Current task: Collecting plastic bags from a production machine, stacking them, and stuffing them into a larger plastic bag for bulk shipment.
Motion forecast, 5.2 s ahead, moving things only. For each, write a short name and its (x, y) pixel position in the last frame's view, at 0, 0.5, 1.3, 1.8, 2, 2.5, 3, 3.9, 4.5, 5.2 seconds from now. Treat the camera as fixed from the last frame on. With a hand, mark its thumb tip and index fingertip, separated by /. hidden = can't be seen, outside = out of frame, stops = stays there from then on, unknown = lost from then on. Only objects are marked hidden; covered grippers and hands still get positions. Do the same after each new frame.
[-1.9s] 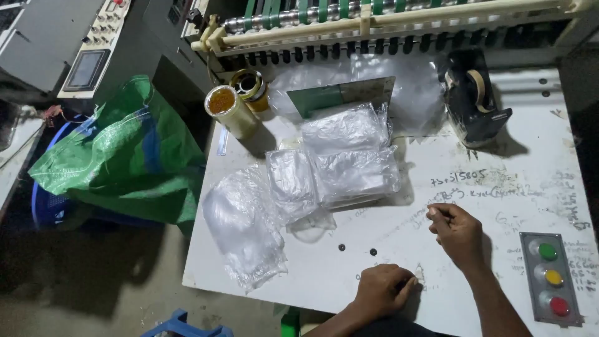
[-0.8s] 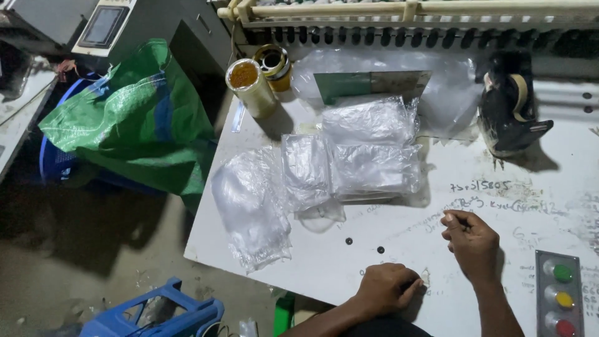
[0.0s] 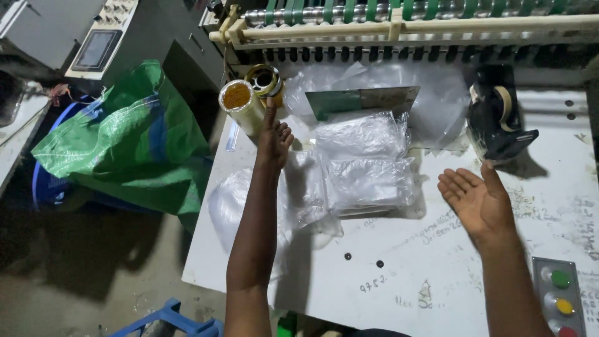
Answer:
stack of clear plastic bags: (314, 81) (318, 83) (280, 92) (384, 273) (396, 273) (418, 226) (399, 265) (394, 285) (409, 286) (452, 304)
stack of clear plastic bags: (435, 101) (436, 93) (445, 163) (472, 200) stops
single clear plastic bag: hidden hidden hidden hidden hidden hidden hidden hidden (260, 242) (401, 282)
left hand: (271, 103)/(282, 107) (280, 65)/(306, 89) (293, 110)/(279, 110) (387, 267)/(389, 235) (349, 225)/(358, 239) (403, 261)/(390, 238) (371, 286)/(371, 265) (382, 278)/(382, 279) (252, 240)/(249, 244) (366, 247)/(397, 269)
right hand: (488, 163)/(457, 170) (468, 81)/(453, 89) (455, 187)/(451, 168) (471, 252)/(406, 243) (460, 253)/(409, 259) (407, 263)/(409, 242) (420, 289)/(415, 273) (394, 292)/(403, 274) (414, 296)/(413, 278) (446, 328)/(456, 298)

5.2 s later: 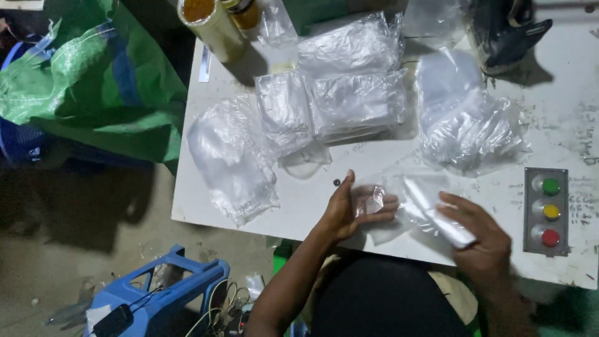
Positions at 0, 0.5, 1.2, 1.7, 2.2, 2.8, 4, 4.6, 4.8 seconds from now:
stack of clear plastic bags: (438, 215) (423, 208) (400, 214) (416, 184) (380, 175) (374, 204) (288, 104) stops
stack of clear plastic bags: (466, 114) (466, 114) (466, 114) (466, 114) (466, 114) (466, 114) (458, 118) (442, 176) (418, 223)
single clear plastic bag: (388, 201) (389, 199) (393, 218) (405, 180) (378, 173) (372, 202) (288, 104) stops
left hand: (352, 169)/(385, 190) (366, 197)/(361, 206) (382, 199)/(378, 192) (393, 192)/(393, 193) (405, 213)/(408, 210) (379, 198)/(382, 172) (342, 175)/(337, 162) (400, 192)/(370, 163) (438, 218)/(413, 215)
right hand: (431, 237)/(441, 208) (429, 225)/(430, 196) (411, 223)/(408, 203) (419, 194)/(423, 183) (420, 198)/(401, 190) (375, 204)/(375, 209) (495, 101)/(499, 92) (438, 175)/(446, 165) (413, 209)/(411, 206)

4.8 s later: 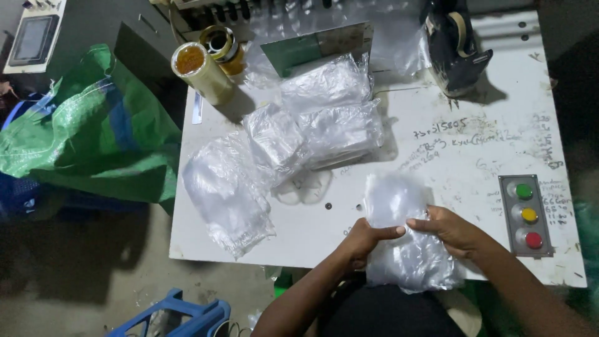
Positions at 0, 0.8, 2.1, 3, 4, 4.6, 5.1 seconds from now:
stack of clear plastic bags: (407, 234) (389, 196) (380, 215) (483, 207) (434, 219) (398, 216) (412, 210)
single clear plastic bag: hidden hidden (254, 193) (397, 208) (406, 208) (403, 193) (406, 203)
left hand: (421, 226)/(401, 227) (363, 204)/(361, 190) (279, 203)/(268, 194) (363, 193)/(397, 214) (370, 193)/(370, 190) (386, 208)/(383, 197) (379, 205)/(382, 214)
right hand: (400, 221)/(398, 219) (398, 227)/(428, 185) (380, 221)/(381, 206) (486, 211)/(494, 196) (449, 242)/(435, 213) (401, 224)/(401, 206) (424, 222)/(424, 209)

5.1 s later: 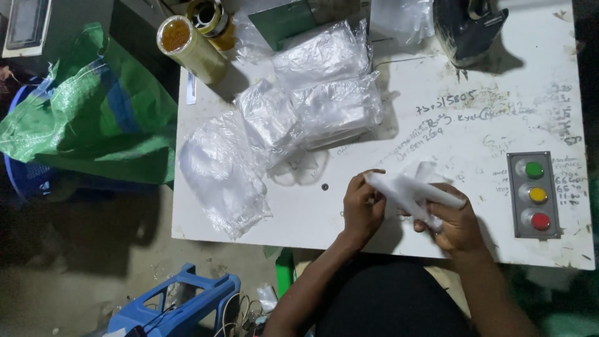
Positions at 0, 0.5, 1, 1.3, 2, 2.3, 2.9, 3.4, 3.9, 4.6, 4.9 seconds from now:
stack of clear plastic bags: (414, 194) (425, 174) (408, 163) (385, 169) (373, 199) (369, 181) (264, 110) (267, 122) stops
single clear plastic bag: (407, 187) (412, 170) (406, 161) (383, 167) (371, 198) (369, 181) (264, 110) (267, 122) stops
left hand: (379, 189)/(381, 199) (392, 188)/(391, 189) (418, 219)/(423, 215) (410, 228)/(413, 212) (383, 195)/(383, 167) (356, 203)/(323, 182) (264, 113)/(235, 82) (292, 113)/(282, 89) (283, 109)/(272, 88) (385, 203)/(374, 214) (385, 202)/(372, 214)
right hand: (426, 206)/(426, 193) (428, 182)/(433, 172) (424, 182)/(420, 182) (415, 191)/(405, 203) (391, 208)/(391, 201) (399, 201)/(397, 194) (375, 209)/(374, 197) (380, 205)/(376, 195) (386, 192)/(381, 185) (403, 126)/(402, 132) (404, 135)/(401, 131)

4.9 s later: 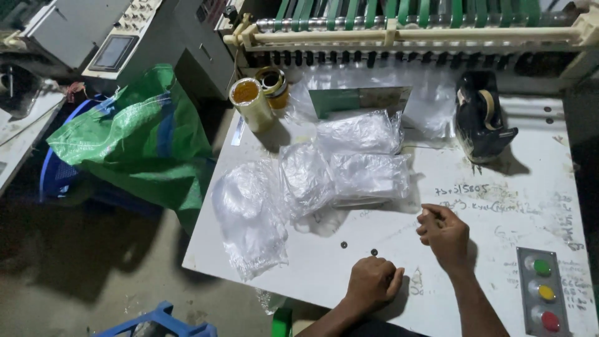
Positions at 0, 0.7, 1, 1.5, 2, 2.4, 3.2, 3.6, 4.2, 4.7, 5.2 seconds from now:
stack of clear plastic bags: (316, 82) (316, 82) (316, 82) (316, 82) (316, 82) (316, 82) (316, 82) (316, 82) (316, 82) (327, 86) (289, 73)
stack of clear plastic bags: (429, 101) (429, 101) (429, 101) (429, 101) (429, 101) (429, 101) (429, 101) (429, 101) (429, 101) (424, 98) (441, 124)
left hand: (401, 270)/(387, 280) (411, 278)/(400, 278) (409, 274)/(395, 278) (408, 272)/(392, 279) (407, 274)/(393, 278) (409, 274)/(391, 280) (397, 271)/(380, 284) (344, 190)/(334, 182) (284, 88)/(294, 114) (317, 79)/(316, 98) (303, 91)/(294, 92)
right hand: (425, 212)/(422, 208) (422, 208)/(418, 205) (426, 186)/(422, 185) (423, 192)/(421, 188) (424, 193)/(422, 190) (429, 192)/(426, 188) (429, 191)/(424, 188) (461, 179)/(460, 171) (471, 147)/(465, 154) (409, 109)/(433, 107) (454, 148)/(470, 152)

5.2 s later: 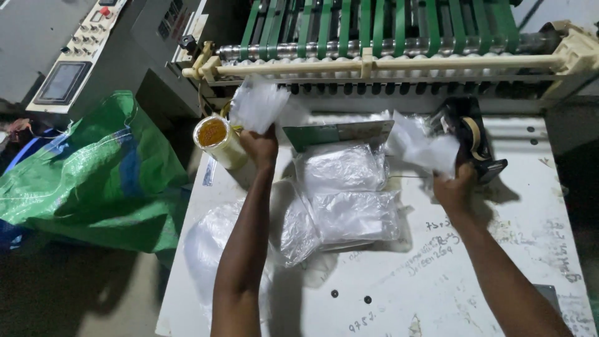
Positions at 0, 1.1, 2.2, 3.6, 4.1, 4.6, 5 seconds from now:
stack of clear plastic bags: (258, 105) (391, 318) (378, 301) (409, 324) (430, 330) (435, 327) (393, 313)
stack of clear plastic bags: (423, 148) (442, 225) stops
single clear plastic bag: hidden hidden hidden (260, 301) (397, 304) (378, 301) (378, 305)
left hand: (276, 122)/(266, 122) (401, 325)/(385, 310) (356, 295)/(346, 270) (259, 302)/(262, 302) (338, 290)/(380, 298) (349, 305)/(348, 308) (340, 305)/(337, 299)
right hand: (438, 171)/(454, 176) (400, 318)/(395, 306) outside/(370, 305) (411, 330)/(410, 311) outside/(436, 325) outside/(436, 310) (403, 335)/(393, 317)

